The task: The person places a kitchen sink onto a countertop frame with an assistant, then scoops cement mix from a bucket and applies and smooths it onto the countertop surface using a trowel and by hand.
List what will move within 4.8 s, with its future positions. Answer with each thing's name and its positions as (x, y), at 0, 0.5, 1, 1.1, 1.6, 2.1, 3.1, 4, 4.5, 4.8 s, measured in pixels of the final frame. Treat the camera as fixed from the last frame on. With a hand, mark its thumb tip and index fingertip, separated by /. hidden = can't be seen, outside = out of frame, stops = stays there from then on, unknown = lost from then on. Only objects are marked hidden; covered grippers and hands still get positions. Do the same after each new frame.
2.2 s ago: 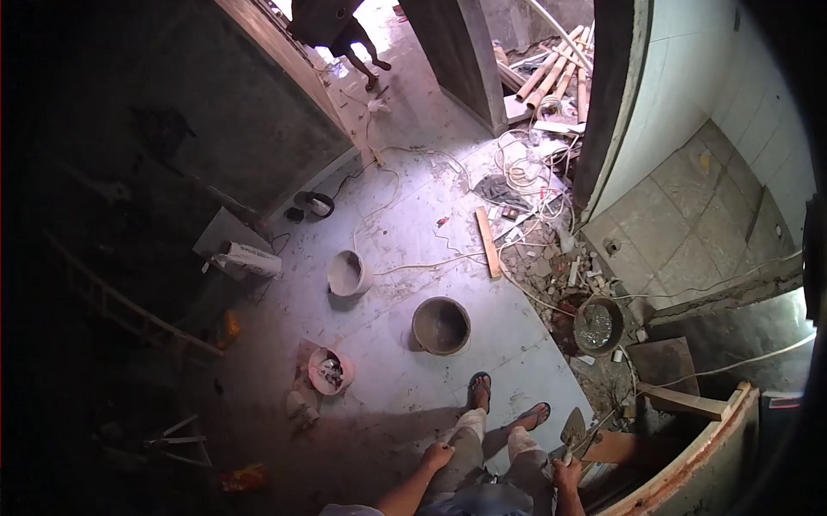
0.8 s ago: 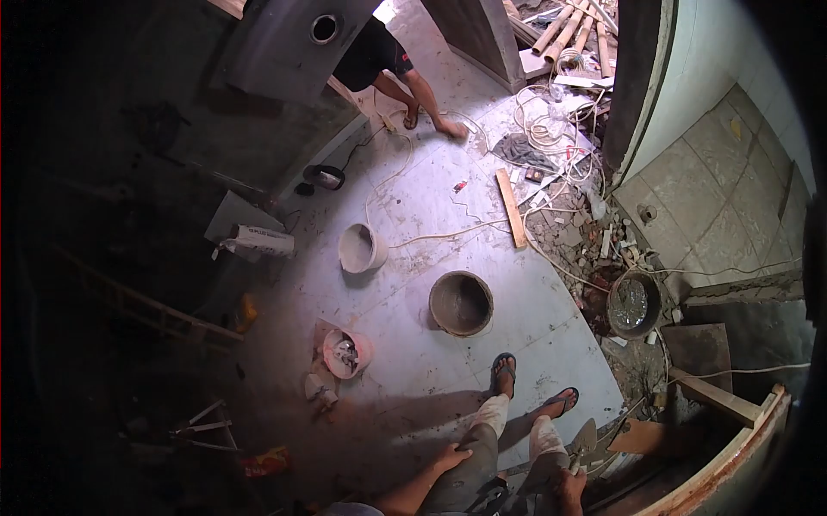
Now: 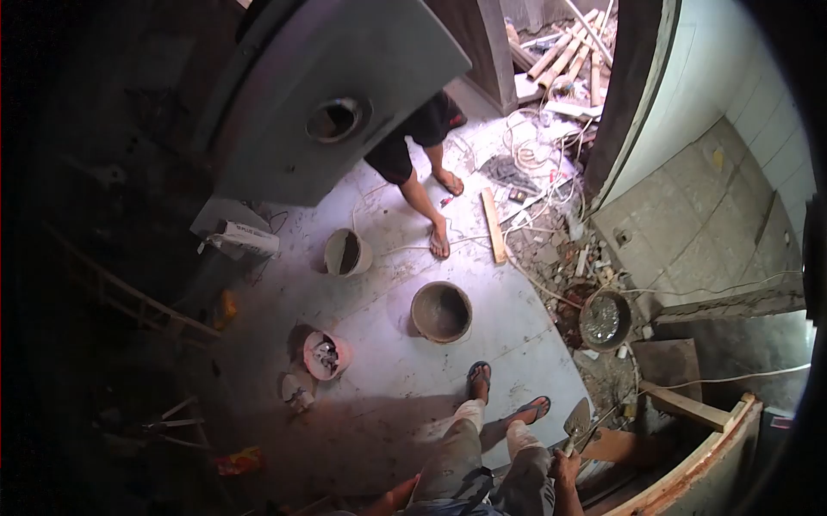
dark steel kitchen sink: (329, 101) (329, 101) (329, 101) (329, 101) (336, 254) (408, 276) (436, 283) (505, 389) outside outside
mason's trowel: (575, 427) (691, 369) hidden hidden hidden (692, 101) (715, 145) hidden hidden hidden
left hand: (420, 475)/(434, 484) (355, 417)/(369, 416) (192, 331)/(209, 325) (179, 323)/(198, 317) (172, 320)/(199, 319) (230, 346)/(243, 339) (275, 272)/(287, 262) (296, 339)/(305, 315) (485, 384)/(492, 369) (559, 399)/(550, 392)
right hand: (559, 450)/(561, 452) (632, 418)/(631, 418) (763, 369)/(752, 313) (800, 273)/(774, 240) (680, 11)/(684, 31) (690, 136)/(689, 146) (694, 187)/(702, 183) (743, 448)/(746, 452) unknown

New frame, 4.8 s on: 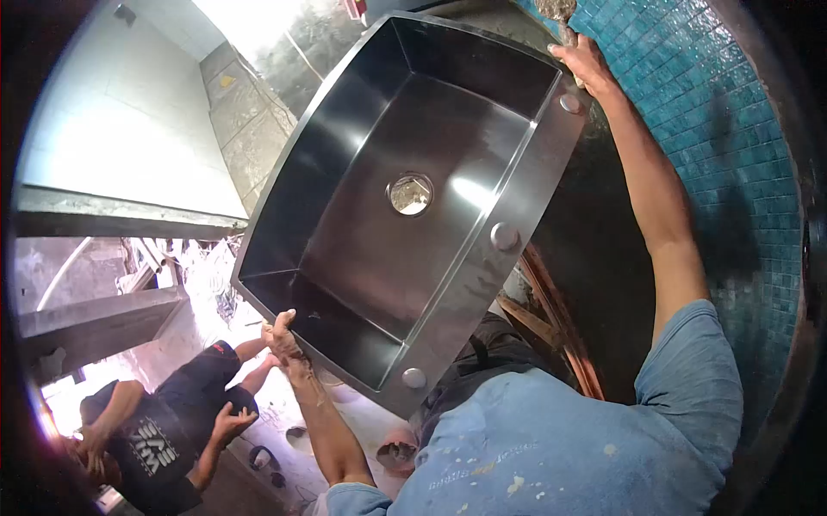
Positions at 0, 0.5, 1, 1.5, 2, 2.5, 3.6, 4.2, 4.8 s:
dark steel kitchen sink: (411, 206) (426, 185) (425, 187) (419, 205) (433, 220) (410, 222) (417, 149) (476, 94) (536, 40)
mason's trowel: (560, 13) (562, 35) (572, 44) (587, 346) (515, 389) (488, 385) (513, 384) (660, 276) (688, 142)
left hand: (288, 314)/(286, 321) (317, 309)/(309, 308) (293, 295)/(308, 304) (307, 304)/(329, 315) (330, 317)/(348, 332) (362, 336)/(386, 343) (448, 26)/(428, 33) outside/(394, 5) outside
right hand: (551, 46)/(578, 24) (552, 55)/(573, 45) (555, 52)/(573, 38) (536, 361)/(534, 362) (449, 392)/(456, 385) (420, 362)/(427, 355) (463, 359)/(468, 359) (599, 276)/(604, 292) (659, 149)/(672, 158)

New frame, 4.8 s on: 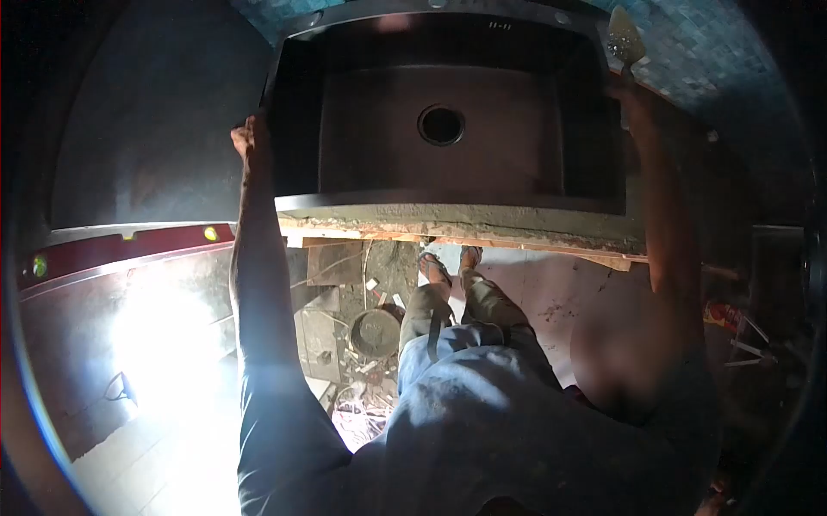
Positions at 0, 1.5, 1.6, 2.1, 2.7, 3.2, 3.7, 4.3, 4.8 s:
dark steel kitchen sink: (442, 110) (446, 81) (446, 78) (440, 69) (449, 63) (441, 63) (439, 59) (431, 61) (417, 67)
mason's trowel: (625, 45) (598, 36) (598, 36) (605, 32) (608, 76) (604, 72) (602, 70) (601, 73) (603, 80)
left hand: (255, 111)/(258, 134) (287, 89)/(272, 100) (285, 87)/(269, 98) (292, 79)/(276, 93) (293, 88)/(277, 100) (293, 86)/(276, 100) (292, 83)/(276, 96) (292, 81)/(275, 95) (283, 94)/(273, 106)
right hand: (611, 82)/(619, 70) (592, 78)/(597, 78) (591, 74)/(593, 75) (596, 74)/(600, 77) (595, 122)/(607, 128) (590, 117)/(600, 118) (588, 116)/(598, 124) (588, 115)/(599, 125) (594, 121)/(597, 126)

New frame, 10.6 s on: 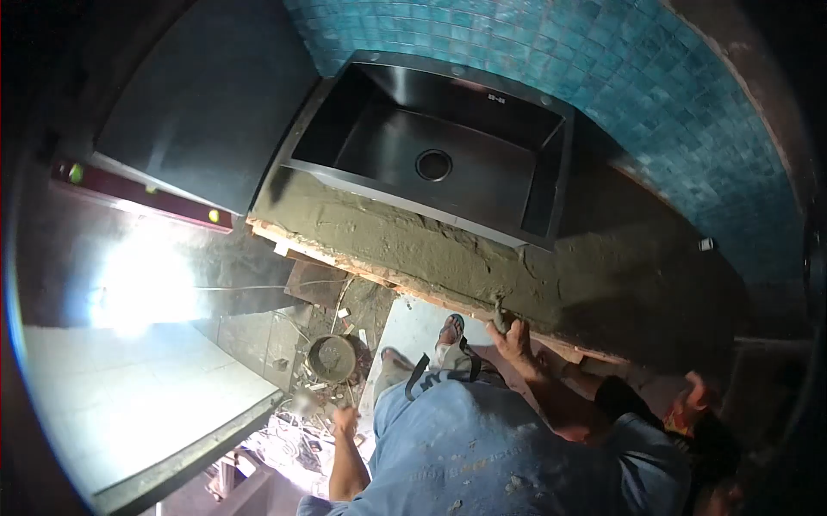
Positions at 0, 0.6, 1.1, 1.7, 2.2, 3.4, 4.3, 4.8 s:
mason's trowel: (498, 292) (432, 358) (421, 385) (321, 256) (423, 356) (388, 348) (420, 247) (369, 225)
bucket of wet cement mix: (332, 359) (332, 359) (332, 359) (332, 359) (333, 358) (381, 351) (317, 358) (289, 376)
left hand: (354, 409)/(355, 408) (355, 408)/(356, 408) (327, 390)/(323, 391) (328, 372)/(323, 374) (313, 367)/(319, 371) (363, 364)/(370, 384) (269, 368)/(283, 381) (242, 386)/(257, 391)
right hand: (490, 331)/(499, 318) (438, 397)/(445, 388) (429, 405)/(437, 400) (335, 277)/(342, 264) (433, 374)/(437, 367) (398, 364)/(399, 362) (435, 282)/(440, 269) (361, 244)/(357, 249)

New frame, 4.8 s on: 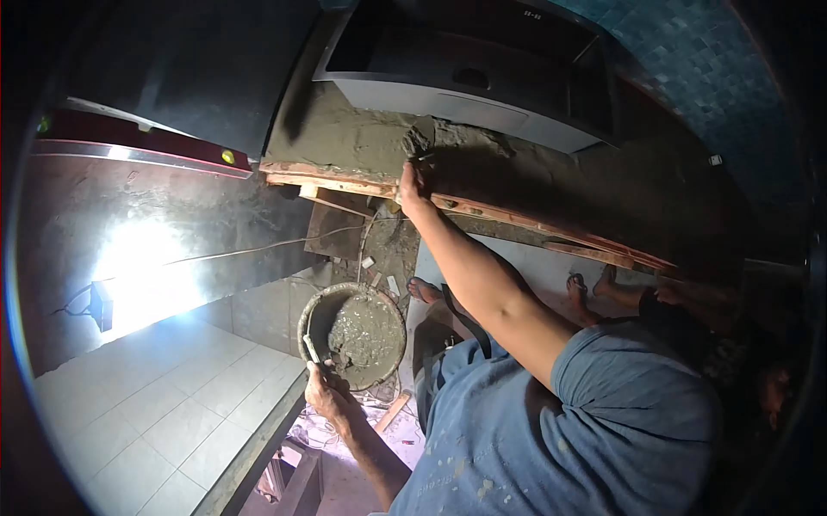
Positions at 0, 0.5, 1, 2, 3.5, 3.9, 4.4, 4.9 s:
mason's trowel: (417, 142) (351, 136) (513, 159) (569, 245) (655, 162) (633, 100) (620, 126) (615, 130)
bucket of wet cement mix: (351, 337) (343, 333) (370, 317) (536, 293) (657, 247) (654, 234) (646, 231) (645, 232)
left hand: (308, 364)/(327, 364) (304, 366)/(323, 366) (321, 347)/(342, 350) (495, 301)/(509, 309) (647, 264)/(647, 268) (644, 263)/(646, 268) (634, 265)/(639, 269) (633, 262)/(637, 267)
right hand: (411, 164)/(406, 171) (345, 166)/(353, 163) (506, 183)/(513, 179) (600, 266)/(595, 252) (671, 181)/(663, 170) (643, 122)/(641, 117) (634, 131)/(631, 134) (627, 134)/(624, 142)

